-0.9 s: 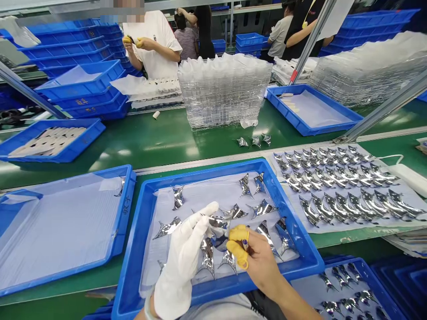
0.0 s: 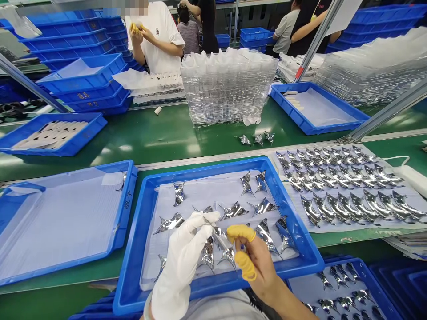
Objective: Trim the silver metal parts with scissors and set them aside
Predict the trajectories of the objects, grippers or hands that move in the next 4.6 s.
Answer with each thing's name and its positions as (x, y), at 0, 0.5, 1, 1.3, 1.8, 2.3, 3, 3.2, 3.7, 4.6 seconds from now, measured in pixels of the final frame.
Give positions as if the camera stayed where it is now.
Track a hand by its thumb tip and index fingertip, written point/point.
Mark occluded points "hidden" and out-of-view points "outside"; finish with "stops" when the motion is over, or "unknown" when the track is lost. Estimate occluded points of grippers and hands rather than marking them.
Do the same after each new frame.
silver metal part: (218, 236) (215, 250) (215, 249) (215, 251) (220, 248) (211, 254) (214, 255) (213, 255) (214, 248) (215, 249)
small trimming scissors: (234, 240) (227, 238) (221, 237) (218, 236) (219, 231) (222, 236) (225, 240) (224, 240) (224, 236) (226, 235)
left hand: (208, 224)/(212, 215) (208, 231)/(216, 221) (204, 232)/(212, 222) (205, 233)/(212, 224) (209, 232)/(213, 219) (208, 233)/(216, 220) (217, 237)/(225, 226) (219, 238)/(226, 230) (217, 232)/(226, 223) (205, 232)/(216, 241)
right hand: (235, 248)/(226, 237) (229, 241)/(220, 240) (232, 246)/(215, 236) (230, 246)/(210, 239) (224, 238)/(209, 237) (230, 240)/(218, 241) (228, 243)/(218, 243) (227, 244)/(215, 243) (232, 240)/(220, 237) (232, 240)/(219, 237)

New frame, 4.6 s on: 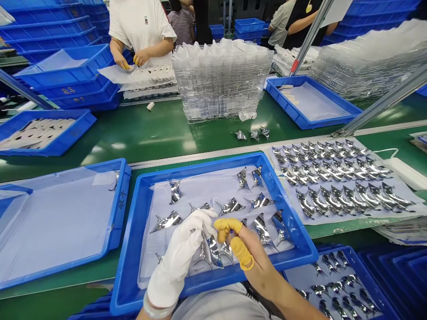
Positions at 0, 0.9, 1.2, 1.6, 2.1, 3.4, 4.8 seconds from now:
silver metal part: (211, 247) (211, 260) (211, 260) (211, 257) (215, 239) (205, 223) (210, 236)
small trimming scissors: (222, 232) (215, 238) (215, 239) (215, 237) (224, 225) (222, 242) (231, 256)
left hand: (201, 230)/(213, 238) (202, 238)/(209, 244) (204, 237)/(211, 243) (205, 236)/(216, 236) (204, 231)/(215, 223) (183, 216)/(194, 209) (199, 205)/(196, 206)
right hand: (228, 237)/(215, 234) (221, 246)/(204, 246) (221, 247)/(204, 251) (225, 240)/(205, 249) (226, 236)/(218, 222) (227, 246)/(210, 240) (220, 230)/(220, 237)

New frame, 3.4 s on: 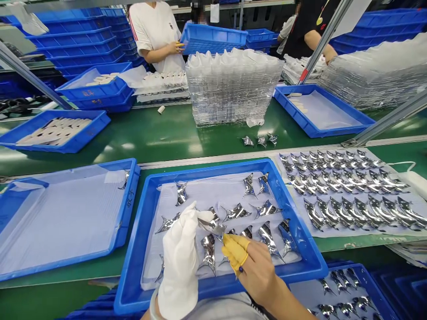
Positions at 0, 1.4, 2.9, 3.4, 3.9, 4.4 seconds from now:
silver metal part: (213, 228) (219, 241) (226, 243) (226, 235) (231, 230) (226, 238)
small trimming scissors: (230, 248) (239, 263) hidden (246, 241) (248, 239) (243, 265)
left hand: (192, 219)/(202, 213) (208, 209)/(205, 210) (225, 228)/(223, 211) (214, 206)/(210, 204) (222, 228)/(221, 228) (218, 205)/(214, 205)
right hand: (235, 252)/(218, 245) (230, 236)/(228, 243) (226, 229)/(236, 240) (236, 235)/(231, 239) (235, 234)/(241, 252) (237, 233)/(234, 240)

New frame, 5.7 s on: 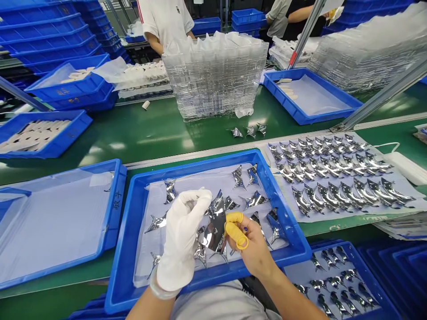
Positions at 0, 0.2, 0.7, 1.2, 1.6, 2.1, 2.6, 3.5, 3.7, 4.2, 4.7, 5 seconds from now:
silver metal part: (216, 224) (211, 222) (204, 221) (151, 199) (154, 196) stops
silver metal part: (238, 177) (238, 177) (238, 177) (238, 177) (237, 177) (214, 200) (202, 222) (197, 241) (197, 242) (195, 243) (194, 238) (194, 239)
small trimming scissors: (237, 240) (233, 235) (227, 231) (219, 216) (239, 191) (229, 196) (219, 237) (204, 229) (204, 230) (201, 229) (201, 223) (201, 227)
left hand: (209, 194)/(204, 195) (204, 195)/(199, 194) (198, 196)/(197, 196) (154, 185)/(154, 187) (156, 184)/(154, 184) unknown
right hand: (225, 223)/(223, 230) (221, 221)/(219, 228) (214, 222)/(214, 228) (216, 213)/(211, 218) (242, 194)/(238, 193) (218, 195)/(226, 205) (206, 235)/(202, 232) (215, 242)/(203, 246) (215, 244)/(209, 262) (211, 238)/(212, 263) (208, 235)/(208, 257) (209, 237)/(200, 255)

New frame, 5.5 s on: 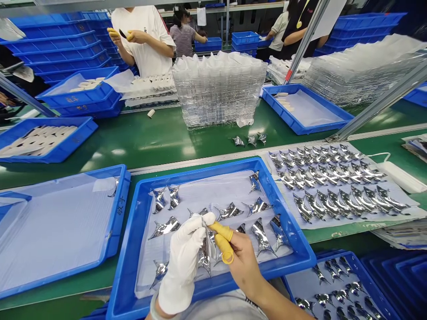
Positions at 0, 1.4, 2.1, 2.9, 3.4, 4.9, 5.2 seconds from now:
silver metal part: (209, 240) (206, 241) (210, 234) (212, 228) (208, 228) (216, 238) (214, 237)
small trimming scissors: (211, 227) (210, 230) (223, 248) (232, 240) (225, 245) (237, 238) (237, 237)
left hand: (204, 227)/(208, 217) (202, 229)/(205, 219) (201, 223)/(202, 211) (197, 218)/(197, 203) (191, 215)/(195, 209) (212, 207)/(205, 200) (209, 207)/(202, 198)
right hand: (217, 236)/(207, 247) (216, 237)/(203, 250) (215, 245)/(209, 231) (221, 237)/(219, 247) (225, 245)/(215, 248) (227, 230)/(229, 239) (225, 231)/(227, 239)

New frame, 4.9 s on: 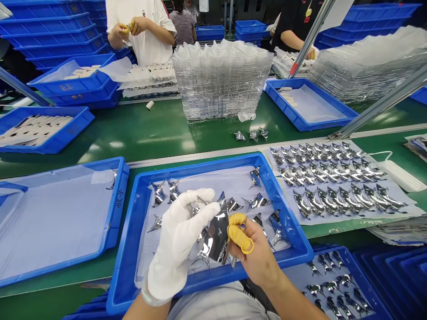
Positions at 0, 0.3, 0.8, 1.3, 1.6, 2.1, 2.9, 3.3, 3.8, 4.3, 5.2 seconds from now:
silver metal part: (218, 233) (215, 232) (214, 239) (216, 242) (215, 224) (225, 221) (213, 235) (191, 200) (190, 190) (191, 186) (191, 186)
silver metal part: (255, 176) (255, 176) (255, 176) (255, 176) (255, 176) (255, 176) (255, 176) (255, 176) (257, 176) (242, 190) (225, 230)
small trimming scissors: (239, 234) (239, 232) (239, 233) (238, 235) (238, 235) (239, 232) (240, 239) (234, 217) (255, 189) (251, 189) (233, 256)
left hand: (214, 202)/(206, 194) (210, 201)/(203, 192) (213, 229)/(214, 207) (216, 224)/(215, 206) (201, 203)/(201, 201) (210, 234)/(220, 223) (199, 206)/(202, 202) (194, 186)/(194, 194) (191, 178)/(186, 179) (202, 200)/(208, 194) (209, 217)/(209, 208)
right hand: (229, 225)/(230, 234) (227, 226)/(228, 234) (217, 221)/(227, 231) (218, 224)/(227, 235) (223, 235)/(229, 246) (229, 231)/(233, 246) (223, 236)/(227, 247) (230, 216)/(225, 221) (259, 194)/(256, 192) (244, 190)/(247, 197) (227, 242)/(218, 242)

